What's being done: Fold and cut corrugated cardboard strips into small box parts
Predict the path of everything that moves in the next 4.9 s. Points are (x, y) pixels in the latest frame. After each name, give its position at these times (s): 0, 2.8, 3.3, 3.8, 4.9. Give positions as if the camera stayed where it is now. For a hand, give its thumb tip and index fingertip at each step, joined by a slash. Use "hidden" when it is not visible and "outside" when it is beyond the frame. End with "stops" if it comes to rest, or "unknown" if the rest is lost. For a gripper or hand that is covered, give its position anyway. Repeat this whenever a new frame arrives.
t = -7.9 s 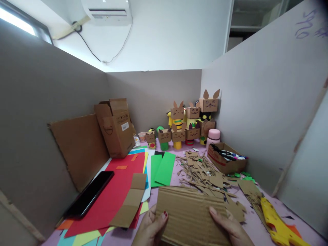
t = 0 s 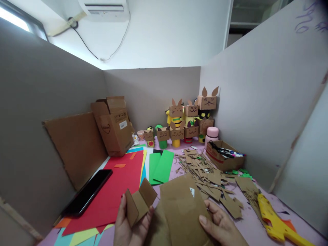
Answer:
folded cardboard strip: (140, 203) hidden (149, 210) (149, 209) (135, 192)
creased rectangular cardboard piece: (183, 212) hidden hidden (207, 217) hidden

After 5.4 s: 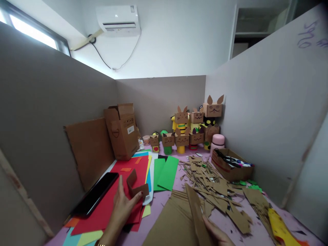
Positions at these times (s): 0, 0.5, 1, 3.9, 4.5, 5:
creased rectangular cardboard piece: (197, 216) (189, 218) (175, 217) (192, 226) (187, 232) (187, 213)
white-handled scissors: hidden hidden hidden (214, 201) (207, 207) (217, 207)
left hand: (139, 188)/(121, 176) (182, 216)/(178, 196) (166, 207)/(166, 193) (179, 230)/(185, 219) (175, 224)/(183, 211) (174, 219)/(179, 216)
right hand: (205, 224)/(200, 216) (203, 215)/(198, 206) (203, 226)/(195, 216) (204, 213)/(208, 194) (197, 222)/(200, 204) (205, 210)/(209, 197)

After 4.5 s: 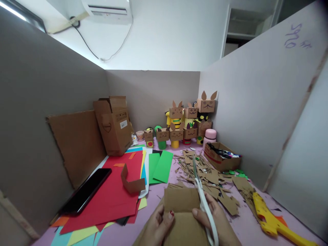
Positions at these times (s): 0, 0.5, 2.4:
creased rectangular cardboard piece: (183, 219) (182, 202) (179, 228)
white-handled scissors: (201, 195) (210, 194) (191, 206)
left hand: (172, 212)/(178, 201) (170, 208)/(175, 205) (177, 237)/(187, 229)
right hand: (193, 208)/(195, 193) (200, 197)/(203, 186) outside/(192, 221)

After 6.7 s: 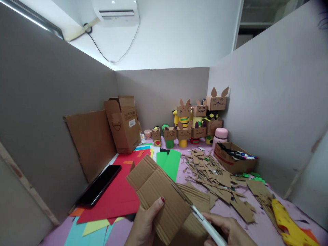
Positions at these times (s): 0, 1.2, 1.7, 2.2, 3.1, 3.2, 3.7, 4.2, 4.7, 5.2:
creased rectangular cardboard piece: (159, 198) (172, 205) (173, 205) (175, 206) (178, 209) (179, 209) (179, 209) (184, 213) (187, 214) (190, 217)
white-handled scissors: hidden (201, 218) (203, 218) (203, 217) (203, 216) (204, 216) (204, 216) (206, 211) (211, 195) (210, 195)
left hand: (161, 196)/(152, 185) (175, 210)/(172, 188) (177, 212)/(173, 191) (177, 213)/(176, 192) (181, 222)/(186, 199) (182, 222)/(187, 199) (183, 223)/(187, 198) (192, 237)/(196, 205) (194, 239)/(200, 211) outside/(205, 218)

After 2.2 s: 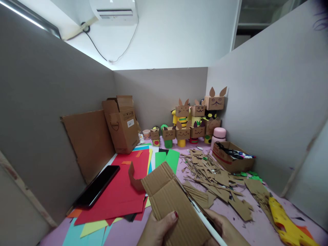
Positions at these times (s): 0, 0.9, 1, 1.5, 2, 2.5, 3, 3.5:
creased rectangular cardboard piece: (173, 206) (177, 209) (177, 209) (177, 209) (182, 213) (185, 214) (188, 217) (202, 203)
white-handled scissors: (201, 217) (201, 216) (202, 215) (202, 216) (204, 210) (209, 195) (208, 195) (229, 193)
left hand: (175, 213)/(175, 192) (179, 222)/(185, 199) (180, 222)/(185, 199) (181, 223)/(185, 197) (190, 237)/(194, 205) (192, 238)/(198, 210) outside/(203, 217) (190, 226)/(191, 226)

